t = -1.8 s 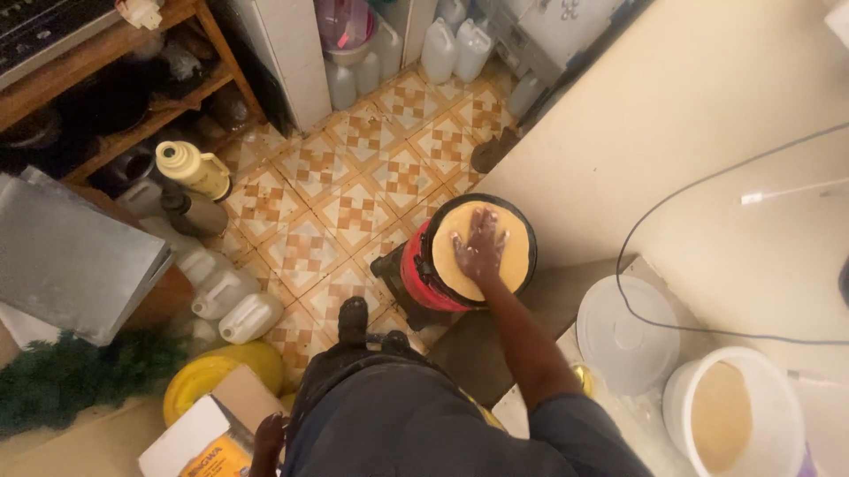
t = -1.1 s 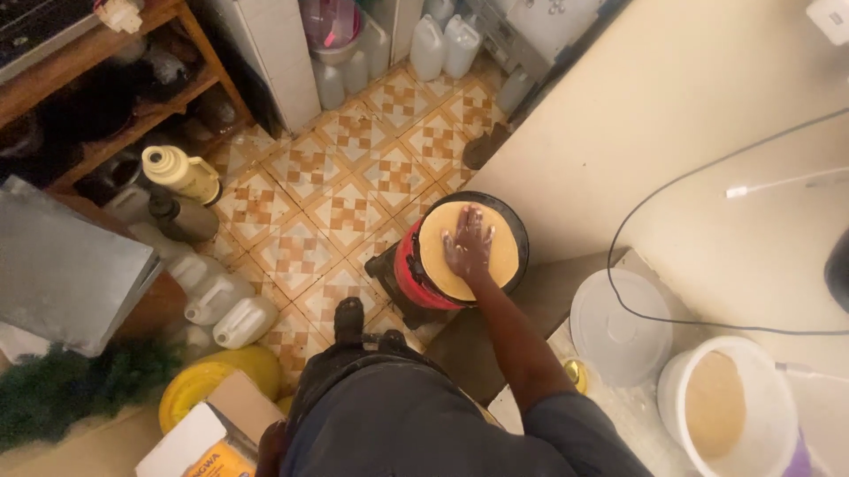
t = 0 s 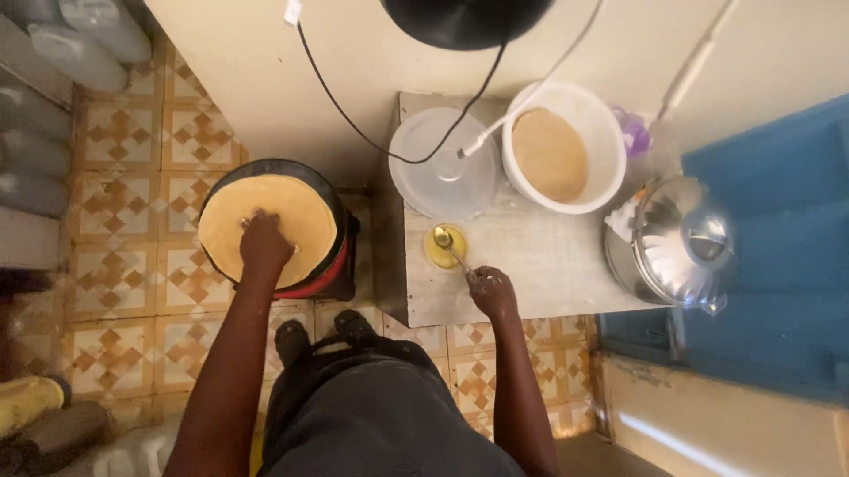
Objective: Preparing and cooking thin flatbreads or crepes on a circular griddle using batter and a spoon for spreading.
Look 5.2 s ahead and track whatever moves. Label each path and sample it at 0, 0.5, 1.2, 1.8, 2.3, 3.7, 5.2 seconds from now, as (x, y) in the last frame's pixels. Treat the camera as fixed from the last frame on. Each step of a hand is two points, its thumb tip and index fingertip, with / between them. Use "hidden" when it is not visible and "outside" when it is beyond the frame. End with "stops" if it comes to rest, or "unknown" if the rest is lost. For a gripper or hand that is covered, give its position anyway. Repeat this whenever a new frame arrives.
metal spoon: (456, 256) (464, 255) (341, 232) (240, 249) (235, 242) (312, 229) (348, 222)
single pale flatbread: (267, 229) (274, 220) (266, 220) (236, 213) (235, 217) (256, 215) (264, 216)
left hand: (290, 242)/(279, 214) (284, 253)/(286, 214) (267, 256)/(274, 203) (241, 214)/(263, 204) (249, 223)/(247, 213) (272, 209)/(269, 196) (294, 227)/(265, 190)
right hand: (477, 276)/(476, 268) (466, 302)/(475, 282) (361, 249)/(361, 251) (249, 279)/(257, 284) (222, 290)/(233, 287) (321, 243)/(322, 234) (366, 251)/(374, 240)

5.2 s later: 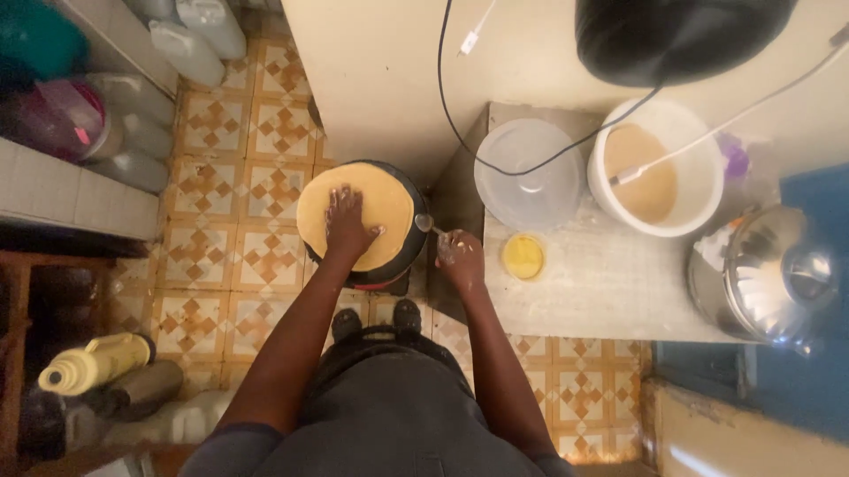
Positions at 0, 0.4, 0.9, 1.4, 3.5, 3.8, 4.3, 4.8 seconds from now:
metal spoon: (435, 229) (433, 232) (387, 229) (351, 238) (345, 224) (322, 232) (322, 234) (436, 221)
single pale flatbread: (354, 216) (357, 223) (346, 219) (336, 221) (325, 213) (320, 221) (323, 221) (350, 218)
left hand: (381, 229)/(358, 192) (363, 253)/(380, 200) (371, 217)/(378, 196) (324, 230)/(343, 218) (306, 212)/(333, 193) (280, 229)/(306, 214) (290, 227)/(309, 214) (377, 244)/(364, 202)
right hand: (440, 256)/(450, 247) (435, 264)/(448, 258) (382, 242)/(390, 235) (329, 279)/(348, 258) (325, 271)/(332, 262) (291, 277)/(302, 270) (306, 259)/(308, 259) (438, 244)/(448, 240)

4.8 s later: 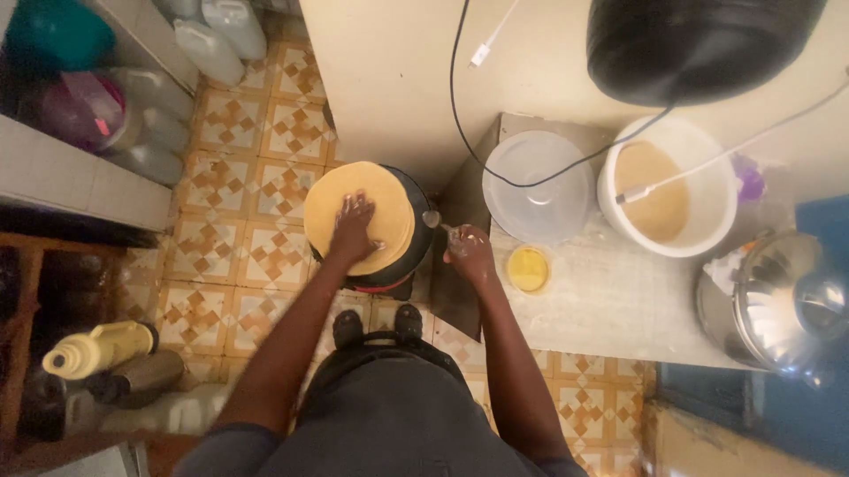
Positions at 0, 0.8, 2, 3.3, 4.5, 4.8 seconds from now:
metal spoon: (443, 225) (386, 239) (560, 343) (467, 264) (385, 263) (380, 287)
single pale flatbread: (358, 217) (347, 212) (571, 189) (559, 198) stops
stack of browned flatbreads: hidden (384, 209) (384, 209) (384, 209) (369, 213) (368, 217)
left hand: (383, 245)/(373, 203) (393, 199)/(382, 200) (585, 167)/(577, 166) (430, 240)/(442, 232) (274, 267)/(273, 255) (183, 346)/(189, 327)
right hand: (443, 249)/(454, 246) (375, 262)/(384, 270) (559, 386)/(563, 370) (473, 299)/(482, 277) (396, 299)/(391, 288) (408, 299)/(393, 301)

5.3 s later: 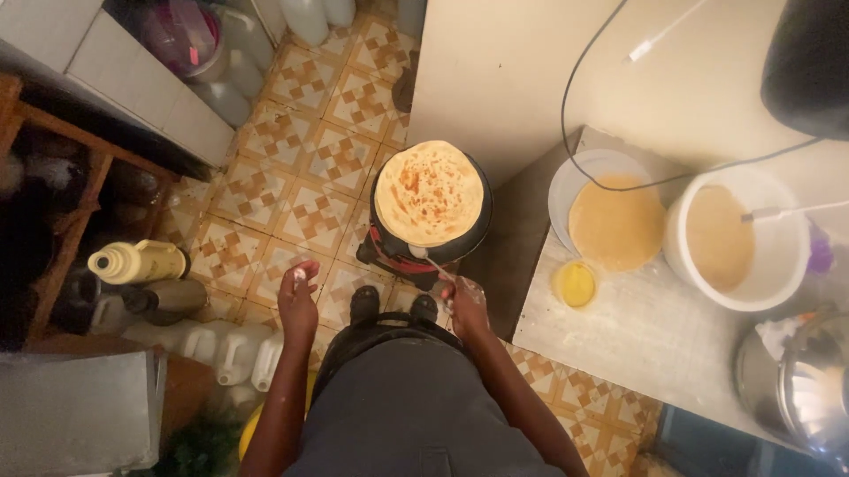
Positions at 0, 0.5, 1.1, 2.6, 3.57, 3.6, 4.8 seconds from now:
metal spoon: (432, 262) (427, 263) (449, 243) (423, 263) (407, 249) (407, 253) (582, 304)
single pale flatbread: (617, 223) (617, 223) (617, 223) (617, 223) (617, 223) (617, 223) (640, 222)
left hand: (296, 273)/(311, 263) (316, 269)/(325, 264) (327, 278)/(333, 271) (368, 244)/(379, 236) (407, 231)/(408, 228) (406, 233)/(409, 227) (633, 197)/(619, 187)
right hand: (455, 280)/(439, 278) (457, 278)/(440, 277) (461, 243)/(449, 239) (442, 274)/(440, 286) (416, 246)/(411, 267) (416, 256)/(414, 271) (604, 347)/(589, 344)

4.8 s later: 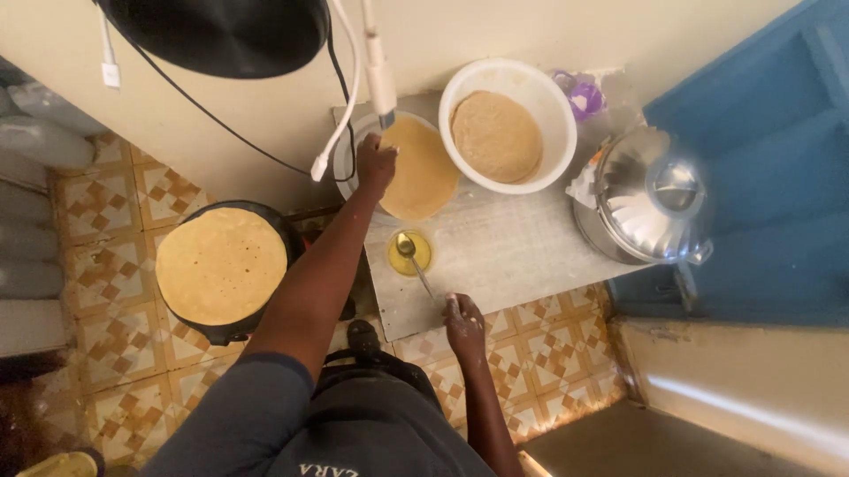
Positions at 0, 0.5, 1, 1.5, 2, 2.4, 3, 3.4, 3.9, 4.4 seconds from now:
metal spoon: (418, 269) (418, 269) (418, 269) (418, 269) (418, 269) (421, 260) (428, 265) (353, 259) (283, 226) (305, 266)
single pale flatbread: (417, 168) (449, 194) (270, 312) (231, 264) (225, 263) (231, 268) (225, 276) (204, 282) (197, 289) (200, 288)
left hand: (397, 151)/(385, 148) (435, 212)/(440, 196) (209, 302)/(209, 288) (184, 247)/(181, 236) (260, 280)/(229, 248) (262, 288)/(228, 255) (247, 307)/(229, 261) (213, 311)/(198, 286) (123, 384)/(111, 369) (209, 305)/(210, 285)
right hand: (453, 295)/(445, 299) (477, 241)/(522, 202) (331, 288)/(332, 276) (282, 250)/(292, 244) (373, 308)/(377, 300) (431, 280)/(438, 277) (452, 282)/(445, 275) (382, 268)/(374, 261) (289, 227)/(284, 223) (311, 250)/(306, 253)

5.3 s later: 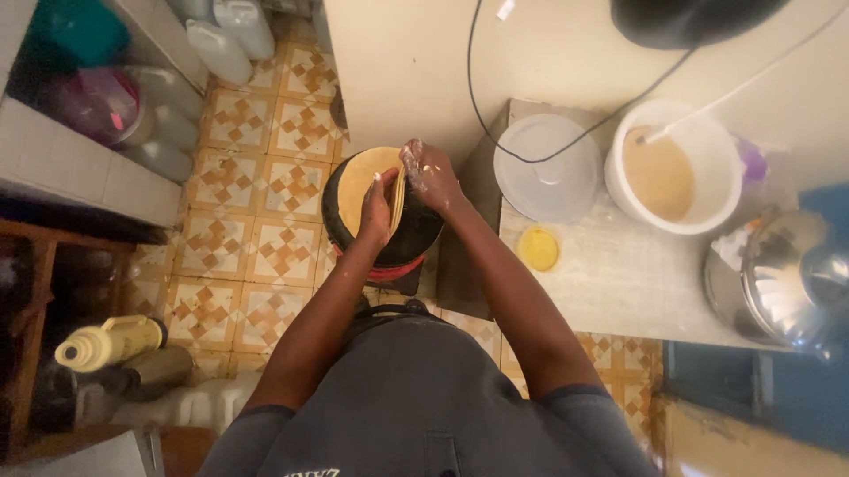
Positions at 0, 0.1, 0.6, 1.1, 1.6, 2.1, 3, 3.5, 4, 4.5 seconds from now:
metal spoon: (406, 170) (416, 176) (475, 237) (553, 277) (555, 271) (465, 207) (437, 226) (395, 165) (417, 198) (439, 230)
single pale flatbread: (370, 191) (374, 194) (390, 201) (377, 202) (378, 202) (374, 202) (375, 200) (358, 184) (363, 198) (393, 202)
stack of browned flatbreads: (399, 201) (406, 204) hidden hidden hidden hidden hidden (381, 199) (377, 210) hidden
left hand: (377, 177)/(396, 168) (384, 179)/(402, 171) (419, 214)/(391, 187) (402, 217)/(384, 187) (378, 237)/(384, 206) (312, 281)/(315, 264) (370, 215)/(372, 205) (368, 176)/(382, 182) (365, 176)/(365, 178) (418, 217)/(404, 203)
right hand: (404, 151)/(405, 161) (412, 158)/(413, 167) (493, 246)/(491, 235) (586, 298)/(578, 289) (588, 296)/(581, 286) (499, 213)/(491, 206) (457, 216)/(448, 217) (387, 161)/(387, 153) (362, 153)/(368, 143) (452, 216)/(449, 213)

